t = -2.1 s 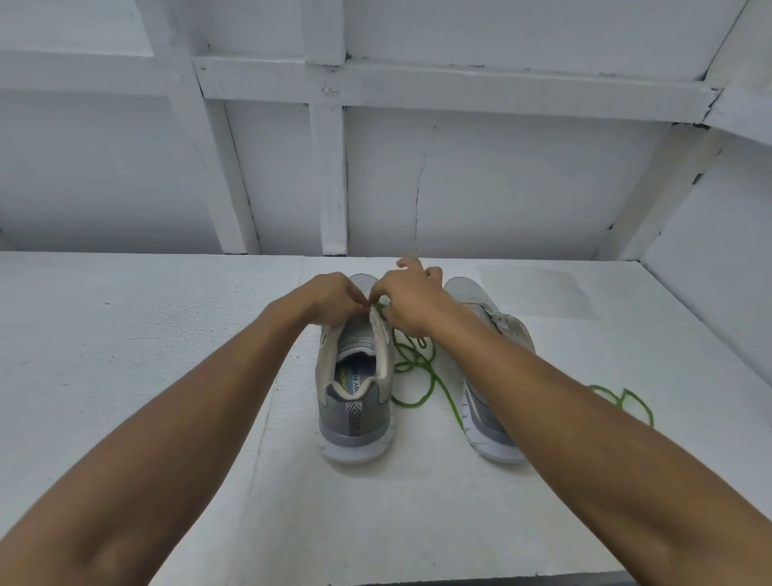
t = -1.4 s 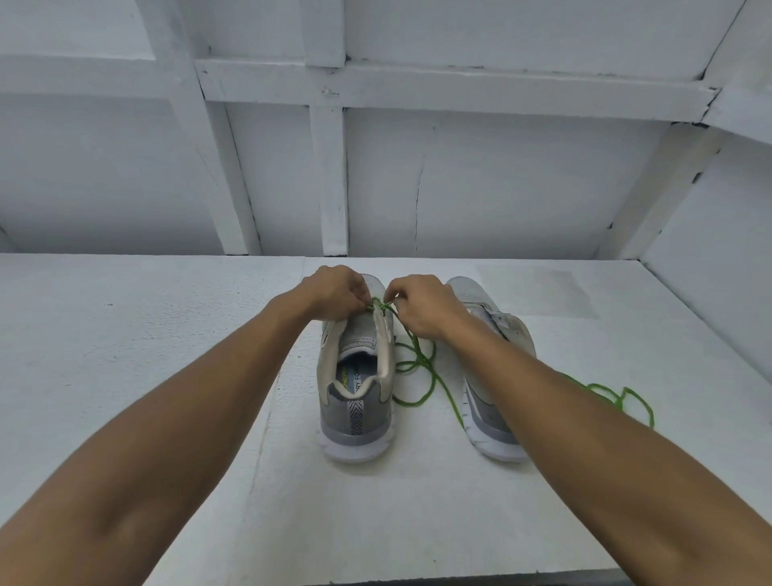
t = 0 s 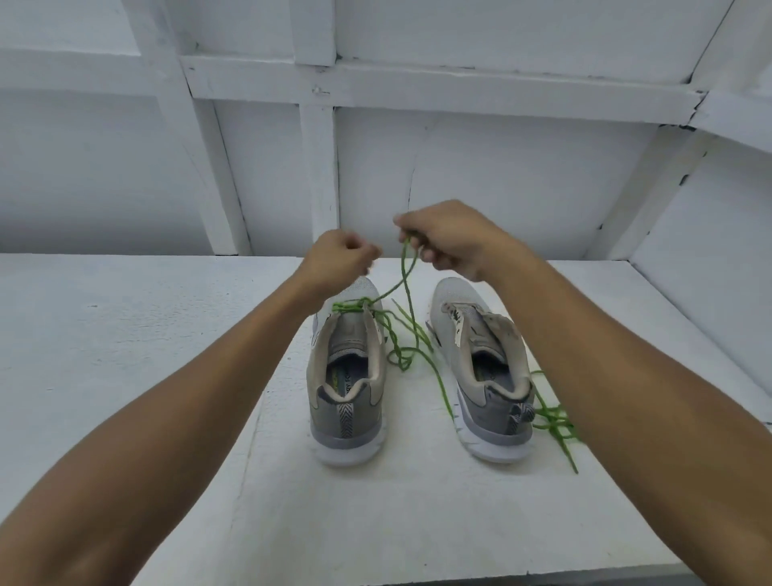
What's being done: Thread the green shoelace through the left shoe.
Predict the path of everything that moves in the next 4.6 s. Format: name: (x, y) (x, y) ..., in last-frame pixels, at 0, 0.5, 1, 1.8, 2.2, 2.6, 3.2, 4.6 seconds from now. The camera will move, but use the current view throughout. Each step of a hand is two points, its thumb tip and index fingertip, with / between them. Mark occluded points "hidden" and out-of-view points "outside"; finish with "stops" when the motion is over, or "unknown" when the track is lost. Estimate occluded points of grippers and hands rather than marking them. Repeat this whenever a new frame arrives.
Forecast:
green shoelace: (388, 312) (381, 305) (375, 307) (395, 317) (393, 331) (386, 331) (394, 357) (364, 307)
left hand: (379, 245)/(374, 254) (301, 229)/(318, 228) (198, 238)/(196, 238) (287, 247)/(299, 256) (350, 247)/(332, 244) (334, 300)/(323, 312) (321, 314)/(327, 323) (236, 259)/(244, 251)
right hand: (396, 218)/(401, 238) (422, 209)/(425, 225) (443, 258)/(457, 264) (384, 287)/(383, 273) (350, 264)/(343, 268) (359, 282)/(353, 286) (352, 312)/(346, 314) (363, 343)/(377, 353)

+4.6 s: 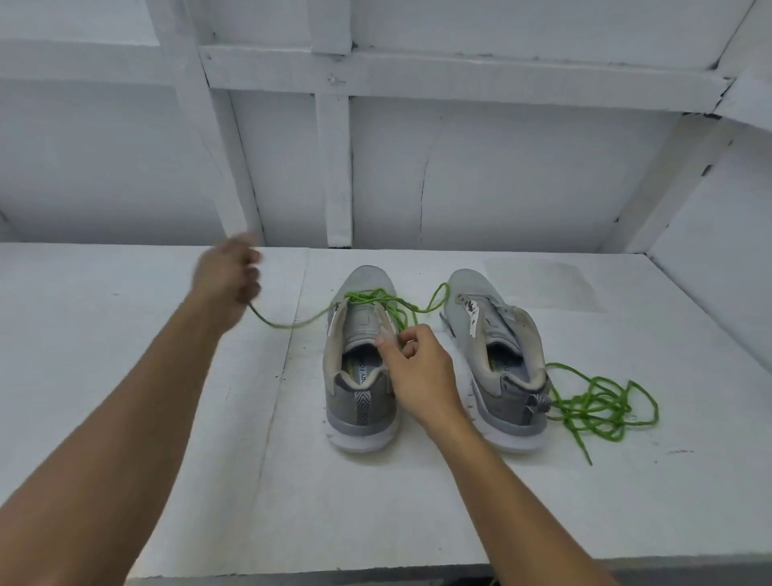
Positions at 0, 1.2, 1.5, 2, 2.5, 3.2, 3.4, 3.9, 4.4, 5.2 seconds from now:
green shoelace: (379, 297) (364, 296) (367, 297) (364, 298) (375, 296) (382, 299) (383, 302) (278, 295) (368, 298) (365, 298)
left hand: (254, 249)/(261, 241) (243, 254)/(237, 244) (333, 301)/(333, 314) (320, 272)/(328, 273) (363, 289)/(368, 292) (371, 302)/(381, 296) (372, 303)/(384, 297) (373, 303)/(385, 301) (355, 295)/(343, 282) (315, 304)/(332, 324)
right hand: (379, 333)/(392, 343) (382, 335)/(395, 345) (381, 336)/(396, 346) (383, 312)/(397, 318) (385, 297)/(390, 317) (401, 317)/(386, 320) (402, 316)/(386, 319) (398, 312)/(385, 314) (398, 297)/(391, 302) (392, 299)/(387, 300)

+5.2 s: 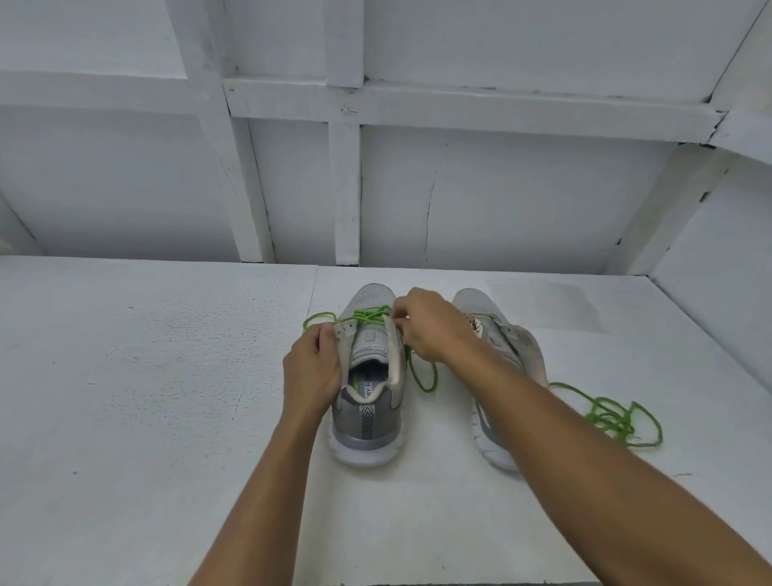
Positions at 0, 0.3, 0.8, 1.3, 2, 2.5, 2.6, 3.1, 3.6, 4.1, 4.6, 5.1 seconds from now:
green shoelace: (372, 315) (394, 316) (394, 316) (418, 336) (422, 337) (413, 318) (409, 319) (420, 339) (418, 336) (414, 342) (420, 369) (416, 378)
left hand: (324, 320)/(339, 340) (323, 322)/(340, 327) (324, 322)/(341, 329) (391, 286)/(406, 285) (416, 280)/(414, 288) (433, 210)/(439, 205) (431, 200)/(438, 190) (468, 289)/(489, 273) (473, 461)/(491, 449) (363, 325)/(376, 320) (339, 319)/(348, 321) (327, 324)/(343, 323)
right hand: (398, 317)/(393, 318) (488, 205)/(490, 198) (424, 294)/(421, 296) (424, 310)/(421, 315) (446, 317)/(449, 291) (435, 271)/(416, 273) (430, 288)/(411, 292) (476, 240)/(465, 249) (466, 196)/(453, 197) (378, 284)/(373, 285) (365, 313)/(358, 317) (364, 313)/(357, 315)

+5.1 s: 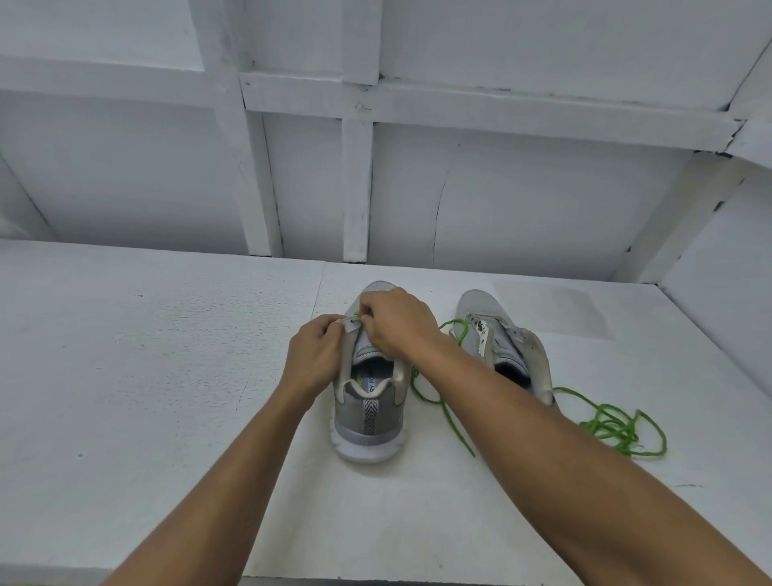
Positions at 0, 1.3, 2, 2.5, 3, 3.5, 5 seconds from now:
green shoelace: (420, 377) (393, 316) (385, 314) (385, 313) (380, 312) (375, 313) (396, 322)
left hand: (333, 319)/(349, 319) (350, 322)/(341, 343) (349, 314)/(345, 334) (351, 315)/(345, 335) (325, 292)/(325, 312) (272, 252)/(283, 269) (390, 320)/(395, 310)
right hand: (370, 309)/(364, 312) (396, 351)/(409, 363) (424, 327)/(419, 318) (427, 403)/(434, 407) (391, 314)/(401, 335) (403, 318)/(403, 339) (418, 333)/(410, 340)

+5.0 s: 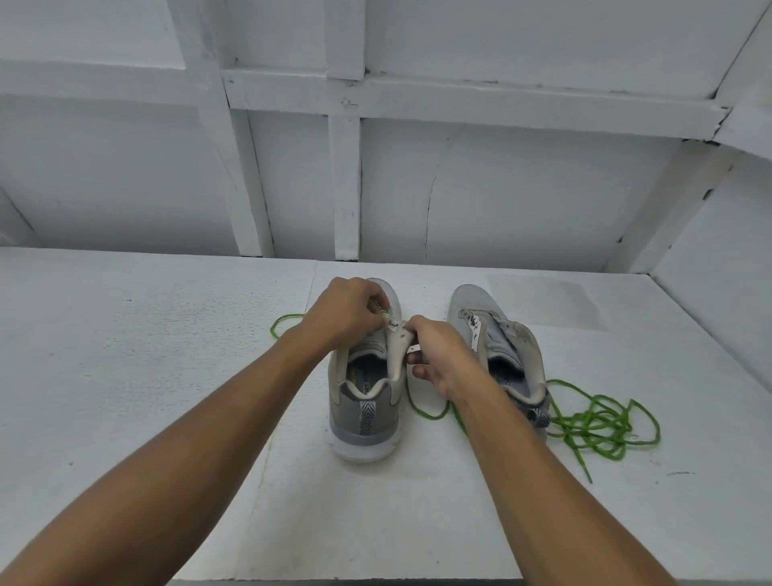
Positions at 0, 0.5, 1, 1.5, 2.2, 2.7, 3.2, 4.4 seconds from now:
green shoelace: (388, 319) (424, 411) (371, 314) (393, 314) (397, 314) (398, 314) (429, 339) (422, 341)
left hand: (382, 318)/(386, 308) (386, 318)/(392, 308) (359, 316)/(348, 307) (331, 320)/(341, 322) (333, 322)/(344, 323) (347, 306)/(348, 298) (414, 306)/(401, 315) (418, 361)/(413, 328)
right hand: (410, 329)/(402, 337) (407, 325)/(397, 336) (395, 313)/(391, 318) (498, 204)/(497, 189) (490, 249)/(488, 241) (495, 243)/(484, 227) (467, 288)/(440, 283) (475, 214)/(463, 220)

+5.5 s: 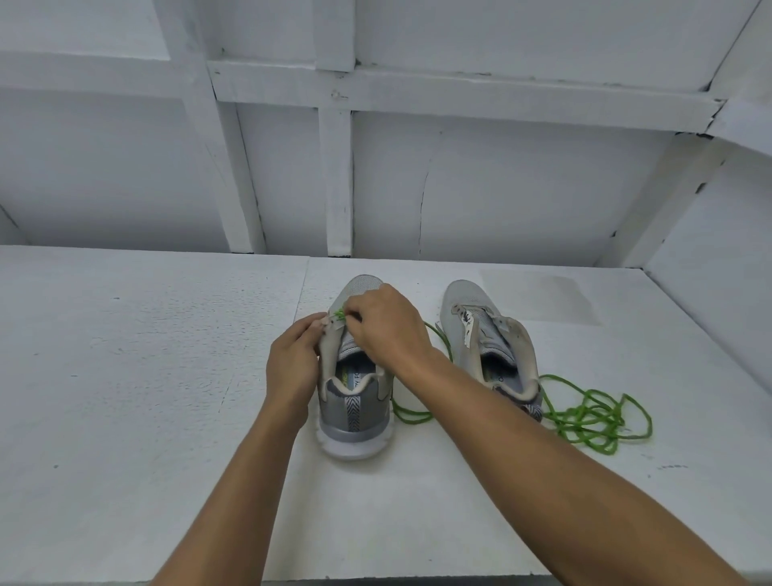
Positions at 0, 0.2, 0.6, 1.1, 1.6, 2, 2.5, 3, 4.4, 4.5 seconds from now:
green shoelace: (432, 331) (434, 330) (432, 328) (423, 331) (362, 308) (360, 308) (359, 308) (357, 308) (375, 306) (376, 306)
left hand: (316, 324)/(331, 315) (315, 324)/(334, 321) (313, 322)/(332, 323) (316, 311)/(341, 329) (177, 251)/(169, 247) (258, 266)/(265, 279) (295, 286)/(296, 301) (283, 276)/(286, 275) (375, 310)/(377, 294) (376, 310)/(378, 294)
right hand: (354, 310)/(350, 322) (349, 307)/(344, 313) (346, 305)/(344, 310) (338, 304)/(338, 313) (385, 345)/(405, 350) (379, 349)/(390, 355) (378, 349)/(390, 357) (380, 345)/(390, 354) (394, 324)/(386, 328) (395, 324)/(386, 327)

